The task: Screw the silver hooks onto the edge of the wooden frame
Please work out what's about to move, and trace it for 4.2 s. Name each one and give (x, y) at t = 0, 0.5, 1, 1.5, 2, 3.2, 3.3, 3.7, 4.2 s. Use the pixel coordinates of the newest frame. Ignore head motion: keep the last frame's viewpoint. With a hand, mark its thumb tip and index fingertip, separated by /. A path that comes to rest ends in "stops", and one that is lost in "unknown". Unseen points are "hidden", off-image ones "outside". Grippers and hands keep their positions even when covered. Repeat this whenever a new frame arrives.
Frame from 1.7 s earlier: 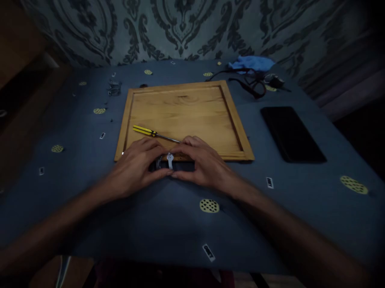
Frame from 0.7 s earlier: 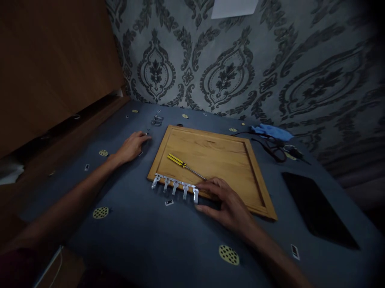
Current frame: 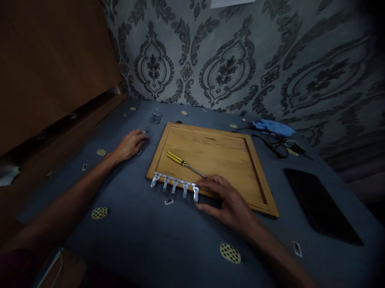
left hand: (149, 144)/(148, 139) (148, 143)/(148, 145) (148, 142)/(145, 145) (147, 142)/(145, 144) (188, 170)/(184, 171) (203, 188)/(198, 190) stops

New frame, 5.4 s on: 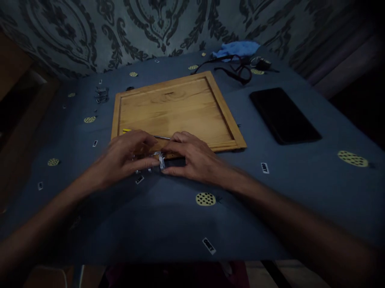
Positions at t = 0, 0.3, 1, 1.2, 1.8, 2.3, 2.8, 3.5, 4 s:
yellow and black screwdriver: (150, 135) (150, 135) (150, 135) (150, 135) (150, 135) (148, 127) (205, 144) stops
left hand: (163, 160)/(157, 146) (165, 171)/(162, 146) (162, 171)/(159, 143) (162, 170)/(159, 146) (162, 171)/(158, 149) (161, 169)/(156, 156) (163, 168)/(158, 156) stops
right hand: (161, 171)/(159, 155) (162, 172)/(159, 154) (169, 169)/(157, 156) (169, 168)/(158, 156) (163, 136)/(154, 129) (146, 129)/(142, 128) (196, 138)/(206, 138) (193, 141)/(199, 142) (192, 140)/(200, 141)

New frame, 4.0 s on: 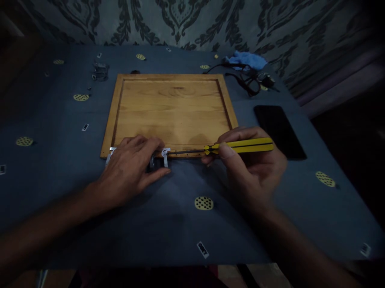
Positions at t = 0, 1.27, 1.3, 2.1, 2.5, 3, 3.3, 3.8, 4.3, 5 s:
yellow and black screwdriver: (218, 149) (211, 140) (210, 140) (208, 145) (203, 143) (167, 127) (170, 125) (176, 128) (175, 130) (208, 127)
right hand: (215, 142)/(222, 145) (201, 135)/(210, 137) (199, 135)/(209, 138) (196, 140)/(208, 144) (188, 139)/(197, 140) (137, 141)/(154, 134) (140, 137)/(155, 126) (149, 140)/(158, 131) (153, 143)/(156, 131) (192, 123)/(191, 124)

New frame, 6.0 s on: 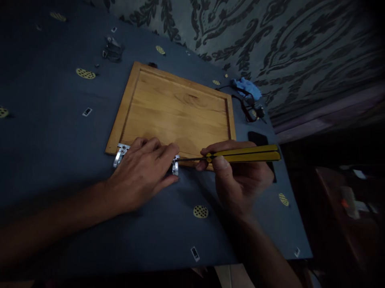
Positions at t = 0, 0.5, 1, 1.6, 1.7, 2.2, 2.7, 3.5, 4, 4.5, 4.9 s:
yellow and black screwdriver: (220, 157) (215, 159) (210, 156) (193, 148) (196, 151) (200, 147) (199, 146) (205, 150) (210, 158) stops
right hand: (211, 155)/(209, 161) (199, 159)/(202, 158) (191, 158)/(193, 160) (174, 158)/(183, 151) (174, 159)/(186, 153) (188, 154)/(187, 144) (184, 155)/(184, 137) (183, 160)/(185, 147) (181, 160)/(186, 161) (179, 161)/(184, 161) (179, 162)/(187, 165)

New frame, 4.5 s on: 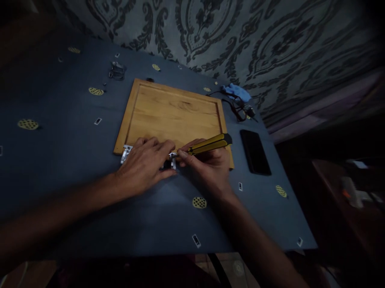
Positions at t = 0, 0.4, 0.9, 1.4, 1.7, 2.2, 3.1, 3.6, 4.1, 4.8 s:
yellow and black screwdriver: (199, 148) (198, 147) (197, 145) (195, 142) (196, 143) (194, 135) (190, 132) (194, 125) (195, 131) (191, 134)
left hand: (173, 169)/(171, 153) (173, 172)/(174, 151) (204, 152)/(191, 153) (206, 151)/(193, 147) (209, 154)/(194, 147) (203, 147)/(202, 134) (196, 141)/(198, 118) (201, 138)/(207, 96) (202, 142)/(206, 105) (194, 144)/(206, 109)
right hand: (174, 152)/(179, 153) (173, 152)/(182, 157) (180, 153)/(186, 160) (170, 179)/(171, 154) (170, 174)/(172, 155) (167, 172)/(171, 153) (172, 171)/(172, 153) stops

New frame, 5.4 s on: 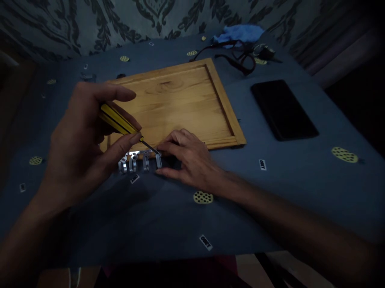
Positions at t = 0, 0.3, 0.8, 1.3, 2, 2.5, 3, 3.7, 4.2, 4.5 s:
yellow and black screwdriver: (132, 131) (124, 127) (124, 128) (129, 132) (133, 137) (131, 135) (129, 137) (126, 135) (131, 138) (126, 137)
left hand: (140, 140)/(135, 95) (140, 137)/(130, 79) (136, 135)/(122, 77) (137, 138)/(131, 86) (148, 139)/(145, 110) (146, 138)/(143, 98) (139, 143)/(144, 95) (141, 145)/(136, 91) (142, 148)/(147, 101) (140, 137)/(143, 108)

